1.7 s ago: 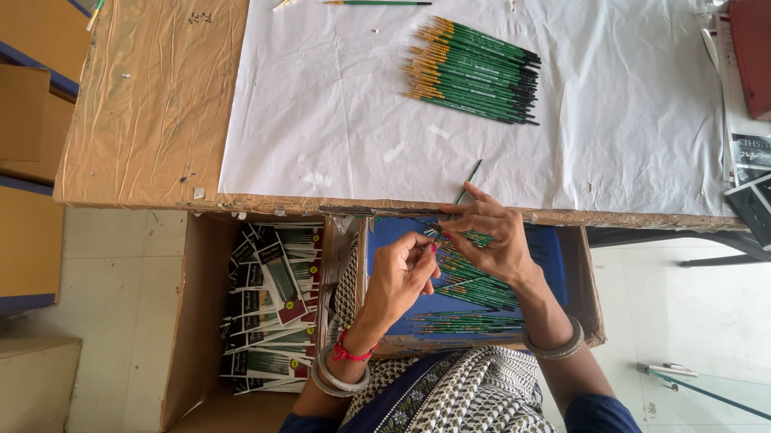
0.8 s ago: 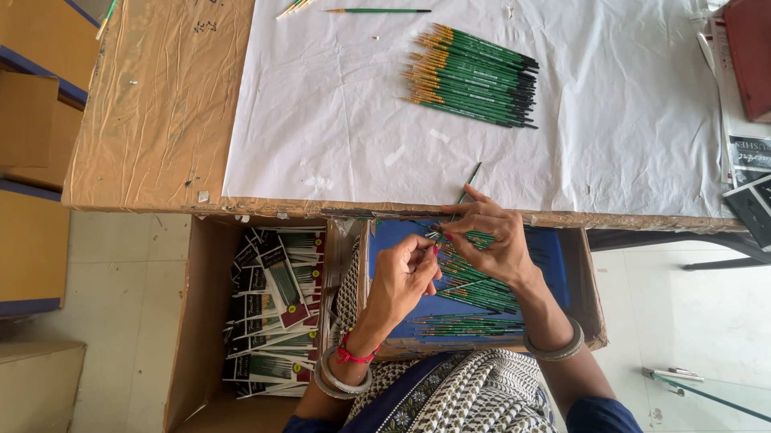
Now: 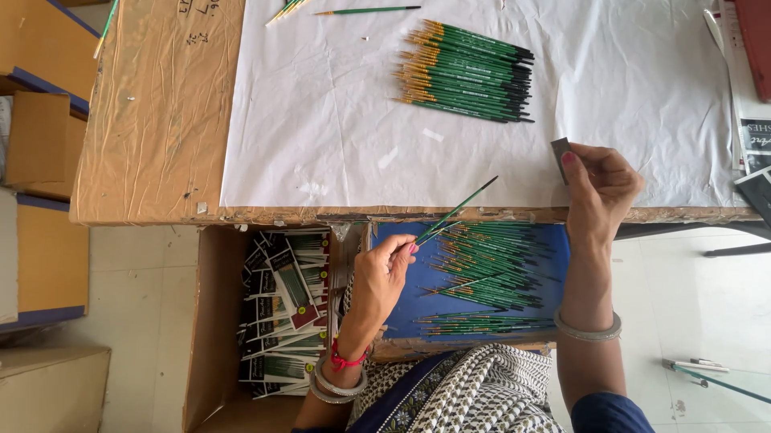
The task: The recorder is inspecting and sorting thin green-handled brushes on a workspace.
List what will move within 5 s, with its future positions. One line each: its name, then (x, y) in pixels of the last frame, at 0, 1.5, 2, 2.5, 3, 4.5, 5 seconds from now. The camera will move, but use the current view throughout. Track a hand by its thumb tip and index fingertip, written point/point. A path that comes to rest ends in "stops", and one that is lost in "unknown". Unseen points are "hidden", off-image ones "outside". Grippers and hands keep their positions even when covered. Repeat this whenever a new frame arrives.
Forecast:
small flat metal blade: (561, 158) (575, 147) (570, 146) (573, 151) (571, 150) (460, 216) (434, 221)
thin green paintbrush: (451, 215) (467, 220) hidden hidden hidden hidden hidden
thin green paintbrush: hidden hidden hidden hidden (457, 140) (439, 215) (434, 220)
left hand: (411, 246)/(413, 237) (426, 247)/(429, 238) (437, 254)/(438, 243) (415, 112)/(419, 111) (409, 107)/(407, 114) (423, 260)/(422, 251) (424, 261)/(422, 261)
right hand: (570, 155)/(573, 149) (579, 145)/(584, 138) (576, 148)/(580, 141) (580, 151)/(585, 141) (578, 155)/(581, 145) (466, 221)/(463, 212) (440, 231)/(435, 220)

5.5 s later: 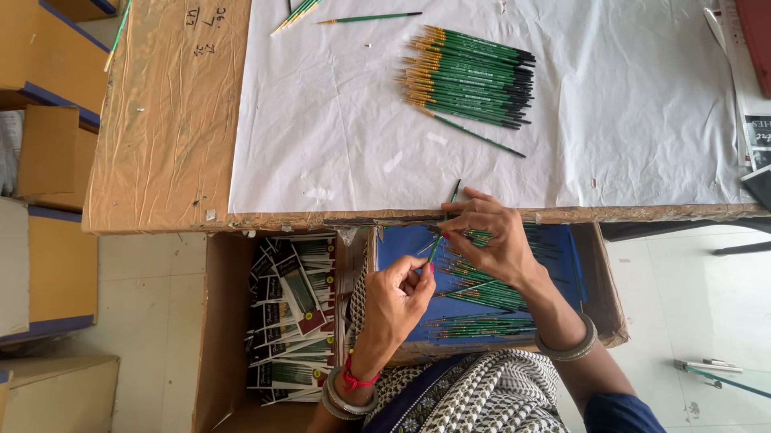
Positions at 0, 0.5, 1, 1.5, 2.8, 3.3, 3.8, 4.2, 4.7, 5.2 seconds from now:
small flat metal blade: (438, 227) (437, 225) (442, 216) (443, 210) (453, 196) (454, 200) (548, 163) (562, 161) (565, 160) (571, 158)
thin green paintbrush: (471, 132) (471, 132) (471, 132) (471, 132) (471, 132) (471, 132) (471, 132) (481, 141) (475, 135) (441, 211)
left hand: (433, 268)/(431, 268) (433, 268)/(431, 269) (431, 269)/(430, 271) (429, 271)/(430, 272) (421, 264)/(427, 264) (418, 263)/(426, 260) (451, 273)/(450, 258) (435, 118)/(436, 124) (429, 125)/(425, 128) (413, 250)/(408, 243)
right hand: (448, 234)/(443, 225) (447, 232)/(440, 222) (454, 221)/(450, 209) (453, 216)/(449, 204) (460, 202)/(456, 189) (463, 203)/(459, 193) (556, 166)/(559, 163) (572, 164)/(572, 157) (574, 164)/(576, 155) (579, 159)/(583, 155)

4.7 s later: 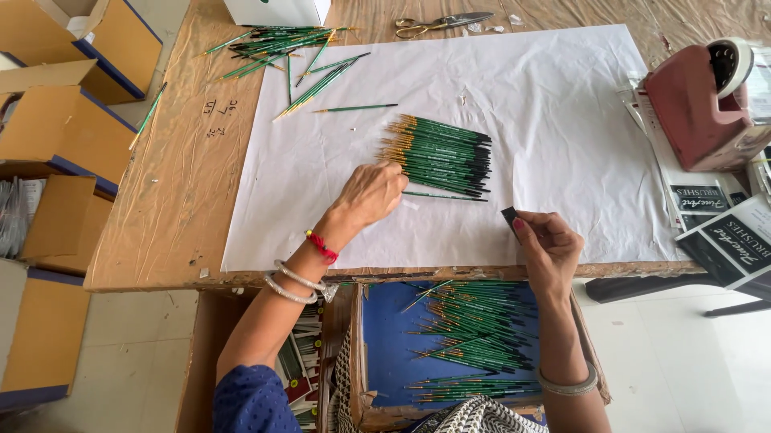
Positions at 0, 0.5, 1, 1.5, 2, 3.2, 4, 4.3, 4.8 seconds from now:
small flat metal blade: (511, 218) (516, 216) (509, 213) (394, 275) (391, 270) (389, 269) (388, 270) (390, 270) (400, 249)
thin green paintbrush: (438, 196) (408, 262) (401, 259) (405, 263) (402, 262) (398, 268) stops
left hand: (396, 187)/(393, 190) (380, 298)/(377, 291) (377, 297)/(378, 294) (387, 305)/(388, 311) (387, 307)/(386, 314) stops
right hand: (518, 222)/(519, 214) (522, 218)/(525, 214) (513, 214)/(516, 210) (403, 280)/(400, 270) (396, 275)/(393, 267) (399, 274)/(395, 265) (396, 275)/(392, 266) (399, 271)/(395, 261) (407, 259)/(406, 250)

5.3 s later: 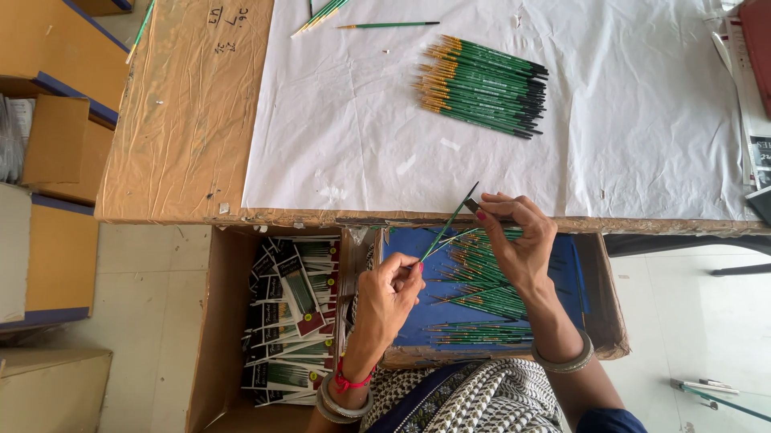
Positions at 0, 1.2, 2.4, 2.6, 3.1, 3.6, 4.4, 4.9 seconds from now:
small flat metal blade: (472, 207) (440, 226) (608, 173) (608, 173) (611, 172) (603, 171) (594, 169) (594, 168)
thin green paintbrush: hidden hidden hidden (492, 126) (502, 142) (469, 214) (465, 218) (459, 215)
left hand: (422, 268)/(420, 268) (426, 271)/(423, 274) (472, 159)/(478, 153) (448, 112)/(447, 118) (450, 145)/(447, 143) (436, 249)/(435, 234) (434, 252)/(433, 242) (430, 250)/(428, 242)
right hand: (480, 212)/(483, 204) (444, 231)/(445, 223) (618, 178)/(622, 172) (617, 177)/(623, 173) (620, 178)/(624, 173) (611, 172)/(615, 173) (601, 170)/(604, 170) (599, 169)/(604, 172)

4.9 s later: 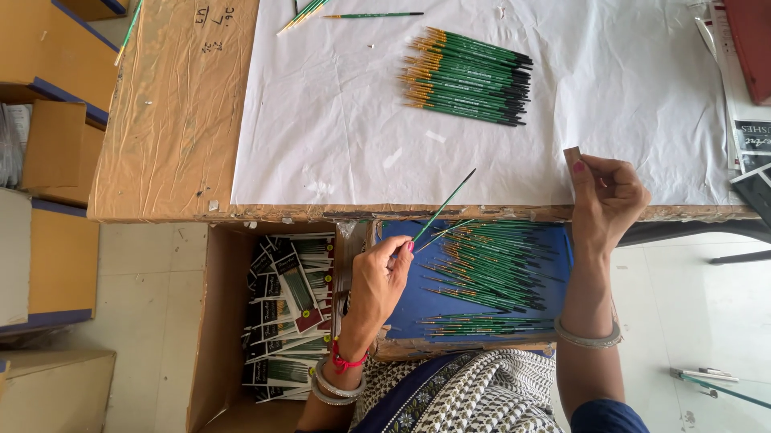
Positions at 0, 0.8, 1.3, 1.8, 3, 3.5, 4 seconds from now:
small flat metal blade: (572, 160) (570, 161) (568, 160) (411, 231) (407, 232) (423, 219) (410, 233)
left hand: (412, 246)/(410, 239) (396, 241)/(401, 240) (397, 240)/(405, 242) (407, 246)/(416, 254) (407, 248)/(416, 256) (408, 250)/(417, 255) (426, 259)/(435, 265)
right hand: (577, 161)/(582, 163) (576, 159)/(581, 163) (574, 162)/(576, 167) (423, 236)/(421, 230) (420, 240)/(416, 233) (426, 227)/(424, 219) (422, 232)/(424, 229)

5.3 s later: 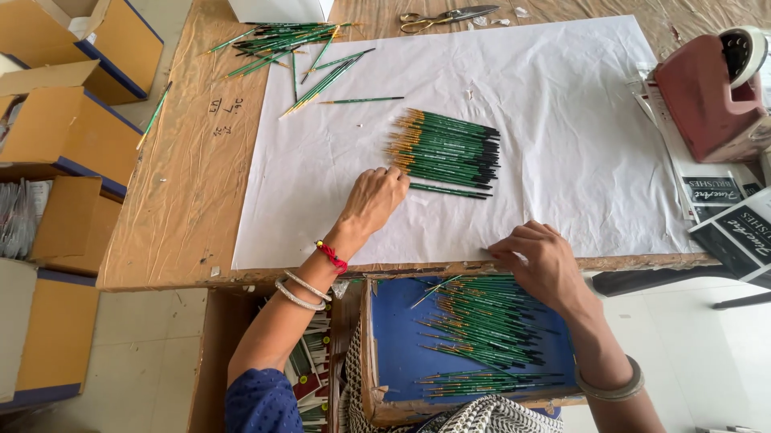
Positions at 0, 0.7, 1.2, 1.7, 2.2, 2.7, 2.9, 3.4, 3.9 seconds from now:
small flat metal blade: (492, 253) (503, 226) (499, 229) (475, 240) (413, 254) (410, 253) (406, 256) (419, 242) (417, 246)
thin green paintbrush: (443, 189) (417, 261) (413, 258) (415, 267) (405, 280) stops
left hand: (394, 186)/(395, 187) (388, 294)/(382, 283) (386, 297)/(384, 288) (389, 306)/(386, 296) (388, 313)/(384, 310) (386, 317)/(382, 313) stops
right hand: (496, 259)/(493, 249) (509, 230)/(515, 219) (505, 234)/(508, 222) (482, 246)/(483, 238) (422, 258)/(415, 247) (420, 257)/(415, 245) (416, 260)/(410, 249) (423, 251)/(419, 240) (426, 251)/(423, 243)

